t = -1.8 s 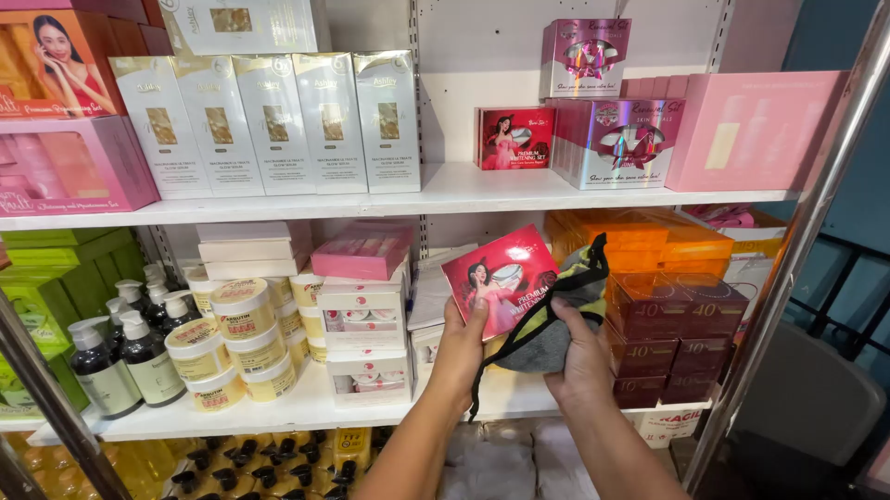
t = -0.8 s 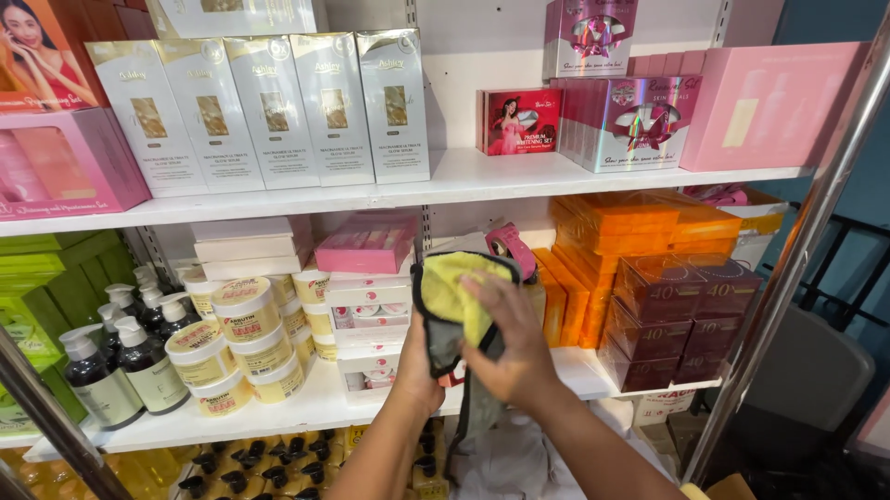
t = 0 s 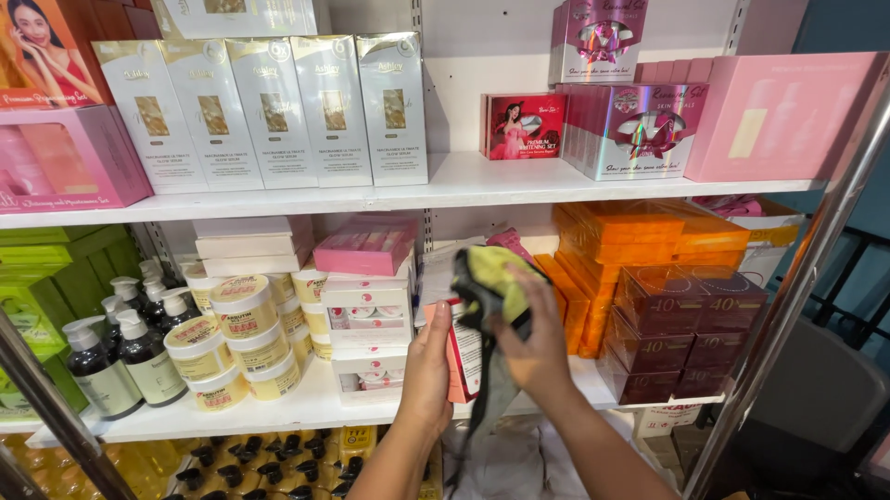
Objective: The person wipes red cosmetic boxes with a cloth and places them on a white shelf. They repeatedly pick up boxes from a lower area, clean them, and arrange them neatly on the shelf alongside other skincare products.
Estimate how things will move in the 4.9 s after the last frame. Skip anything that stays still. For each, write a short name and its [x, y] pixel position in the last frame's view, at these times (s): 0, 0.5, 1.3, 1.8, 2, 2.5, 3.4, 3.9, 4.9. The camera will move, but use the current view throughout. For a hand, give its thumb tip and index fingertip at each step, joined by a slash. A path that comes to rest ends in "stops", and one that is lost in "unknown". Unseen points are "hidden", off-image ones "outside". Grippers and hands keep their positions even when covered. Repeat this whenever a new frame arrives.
yellow and gray cloth: [495, 299] [501, 309] [476, 285] [448, 225] [434, 228] [479, 215] stops
red cosmetic box: [466, 347] [475, 298] [434, 284] [388, 260] [386, 261] [431, 270] [536, 130] [539, 117] [543, 120]
left hand: [440, 306]/[469, 312] [439, 309]/[462, 282] [398, 292]/[412, 292] [351, 278]/[362, 275] [351, 276]/[360, 272] [394, 284]/[400, 275] [499, 136]/[476, 118] [510, 139]/[488, 130] [517, 166]/[500, 128]
right hand: [492, 313]/[510, 267] [469, 350]/[523, 283] [476, 356]/[475, 310] [467, 283]/[484, 237] [437, 298]/[448, 240] [496, 270]/[488, 263] [574, 139]/[586, 128] [536, 150]/[595, 99] [541, 162]/[574, 120]

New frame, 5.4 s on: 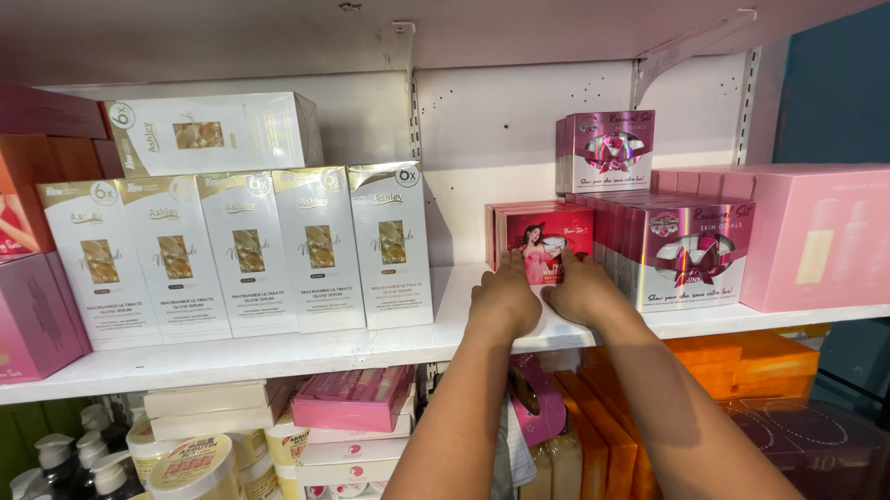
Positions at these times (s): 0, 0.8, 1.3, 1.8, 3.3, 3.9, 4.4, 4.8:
left hand: [527, 298]/[511, 250] [538, 296]/[512, 248] [542, 320]/[538, 262] [564, 415]/[541, 341] outside outside outside outside
right hand: [545, 294]/[572, 246] [552, 290]/[567, 257] [574, 320]/[584, 267] [621, 429]/[626, 355] outside outside outside outside

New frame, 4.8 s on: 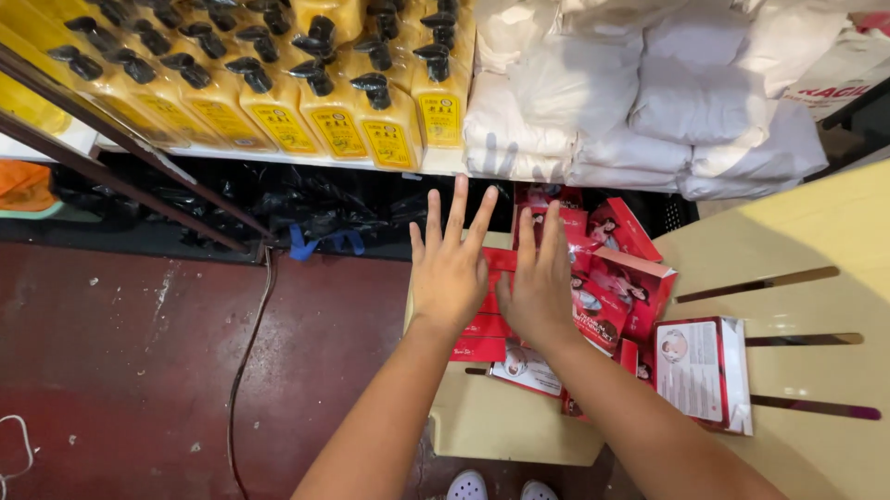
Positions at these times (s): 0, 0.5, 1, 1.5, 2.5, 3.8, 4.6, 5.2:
red cosmetic box: [492, 282] [492, 282] [473, 292] [502, 295] hidden outside outside outside
red cosmetic box: [496, 260] [496, 260] [472, 270] [511, 273] hidden outside outside outside
left hand: [474, 257]/[492, 190] [463, 279]/[438, 228] [460, 304]/[426, 245] [477, 308]/[437, 233] [885, 261]/outside outside outside outside
right hand: [500, 278]/[530, 211] [486, 296]/[514, 235] [501, 302]/[516, 252] [524, 306]/[543, 242] outside outside outside outside

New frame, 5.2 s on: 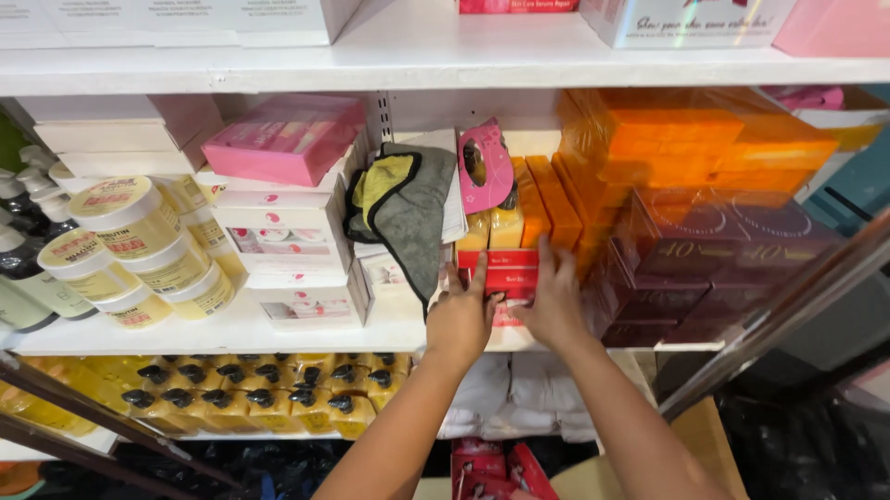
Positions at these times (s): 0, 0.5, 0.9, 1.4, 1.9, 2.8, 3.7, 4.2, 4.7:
yellow and gray cloth: [403, 206] [403, 206] [403, 206] [403, 206] [403, 206] [403, 206] [405, 252] [450, 151] [433, 198]
red cosmetic box: [503, 285] [510, 280] [515, 278] [518, 272] [521, 277] [474, 229] [325, 173] [339, 168] [427, 227]
left hand: [497, 301]/[479, 253] [485, 294]/[488, 244] [490, 286]/[493, 249] [503, 292]/[488, 246] [493, 289]/[495, 254] [425, 227]/[424, 198] [269, 169]/[298, 170] [290, 166]/[314, 173] [421, 209]/[430, 197]
right hand: [512, 311]/[547, 234] [522, 303]/[559, 235] [521, 302]/[555, 236] [519, 297]/[552, 251] [532, 297]/[559, 256] [491, 208]/[521, 164] [360, 236]/[384, 151] [470, 141]/[503, 102] [444, 245]/[466, 176]

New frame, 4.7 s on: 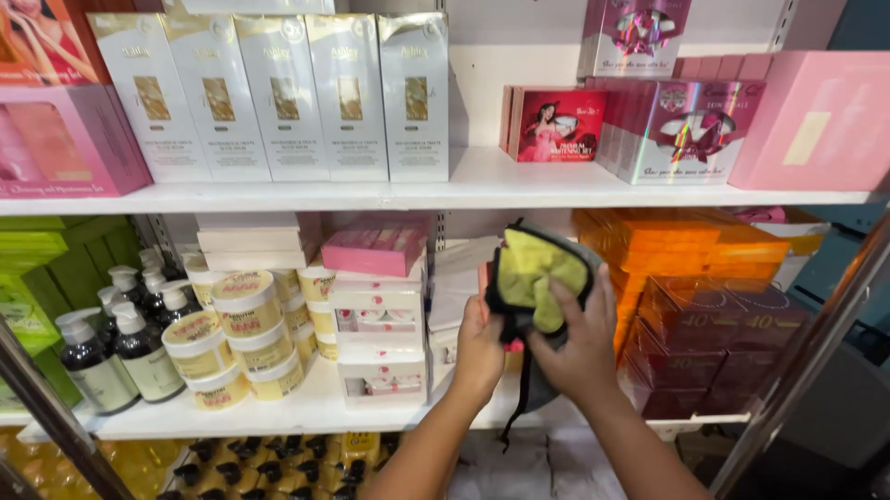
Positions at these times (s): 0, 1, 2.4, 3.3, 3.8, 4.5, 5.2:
yellow and gray cloth: [540, 292] [605, 295] [580, 300] [572, 318] [521, 329] [534, 317] [472, 241]
red cosmetic box: [503, 319] [541, 332] [516, 338] [493, 315] [481, 315] [465, 314] [415, 278]
left hand: [501, 306]/[504, 297] [553, 329]/[545, 321] [471, 314]/[516, 306] [432, 307]/[481, 291] [474, 312]/[496, 294] [421, 302]/[475, 289] [348, 282]/[397, 261]
right hand: [529, 330]/[551, 279] [596, 325]/[620, 284] [563, 319]/[591, 286] [564, 344]/[591, 310] [489, 365]/[500, 296] [522, 368]/[537, 319] [485, 261]/[502, 230]

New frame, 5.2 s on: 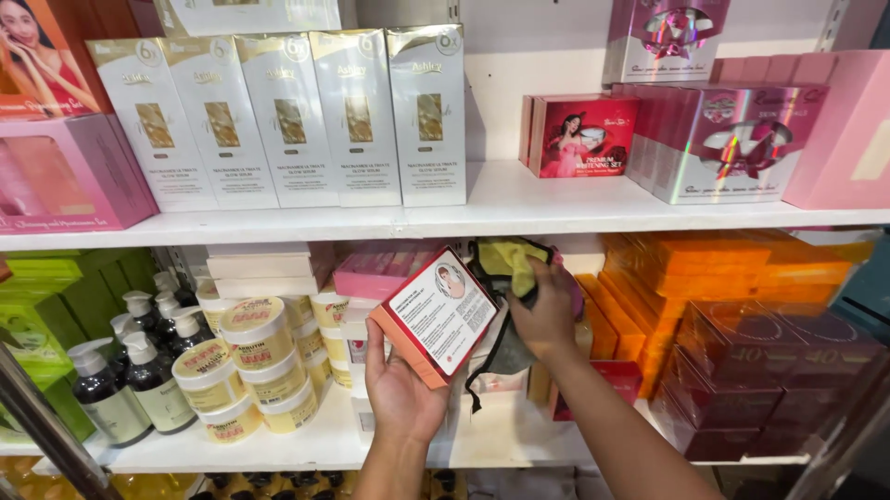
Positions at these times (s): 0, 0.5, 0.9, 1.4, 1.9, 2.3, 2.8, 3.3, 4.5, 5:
yellow and gray cloth: [506, 292] [526, 308] stops
red cosmetic box: [437, 315] [465, 323] [546, 305] [605, 274] [600, 185] [594, 160] [590, 150] [592, 148] [587, 142] [588, 142]
left hand: [366, 322]/[417, 296] [420, 324]/[453, 302] [528, 334]/[520, 288] [568, 318]/[531, 268] [547, 221]/[526, 183] [547, 191]/[521, 158] [546, 184]/[525, 145] [545, 189]/[534, 151] [544, 191]/[548, 151] [547, 188]/[547, 149]
right hand: [510, 290]/[528, 256] [529, 305]/[529, 302] [556, 348]/[581, 309] [681, 273]/[655, 243] [652, 187]/[657, 179] [627, 176]/[668, 122] [603, 170]/[630, 150] [599, 169]/[622, 153] [584, 174]/[606, 168] [586, 171]/[605, 161]

